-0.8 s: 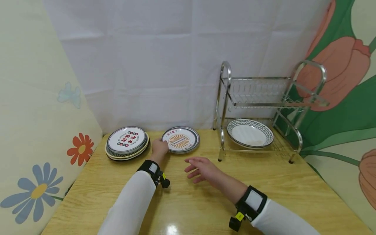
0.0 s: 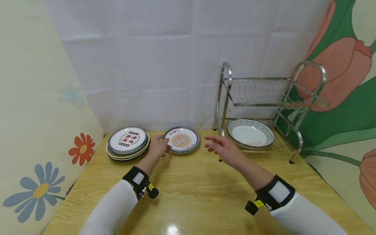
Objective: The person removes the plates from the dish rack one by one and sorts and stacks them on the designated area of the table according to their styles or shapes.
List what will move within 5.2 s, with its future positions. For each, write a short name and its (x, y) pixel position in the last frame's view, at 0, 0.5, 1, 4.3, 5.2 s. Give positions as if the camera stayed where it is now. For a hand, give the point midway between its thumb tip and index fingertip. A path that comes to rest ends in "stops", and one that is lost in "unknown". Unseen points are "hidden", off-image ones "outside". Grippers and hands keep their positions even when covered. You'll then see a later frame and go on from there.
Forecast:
white plate with wavy-line rim: (251, 133) (251, 133) (251, 133) (259, 126) (213, 144)
left hand: (173, 136) (190, 141) (195, 149) (187, 155) (183, 144)
right hand: (214, 141) (244, 115) (270, 118) (291, 126) (240, 133)

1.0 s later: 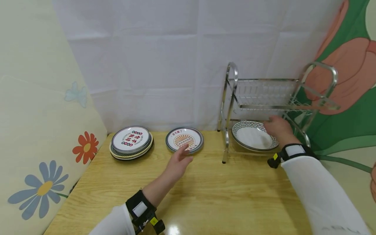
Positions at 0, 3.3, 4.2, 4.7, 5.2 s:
white plate with wavy-line rim: (255, 135) (265, 128) (217, 147) (193, 153) (194, 154)
left hand: (198, 150) (190, 156) (186, 145) (177, 148) (179, 153)
right hand: (276, 120) (298, 128) (245, 135) (223, 140) (223, 141)

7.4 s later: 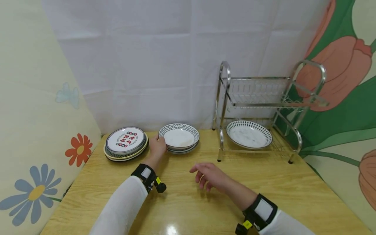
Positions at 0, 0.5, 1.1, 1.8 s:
right hand: (200, 169) (199, 170) (199, 173) (213, 153)

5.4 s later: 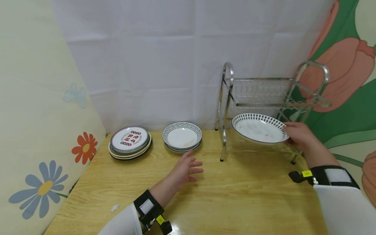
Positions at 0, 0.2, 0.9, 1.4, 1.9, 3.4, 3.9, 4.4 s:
white plate with black dashed rim: (261, 129) (252, 132) (215, 144) (195, 151) (193, 152) (184, 124) (182, 131) (182, 133)
left hand: (201, 155) (200, 154) (187, 141) (177, 146) (177, 150) (173, 126) (172, 133) (172, 135)

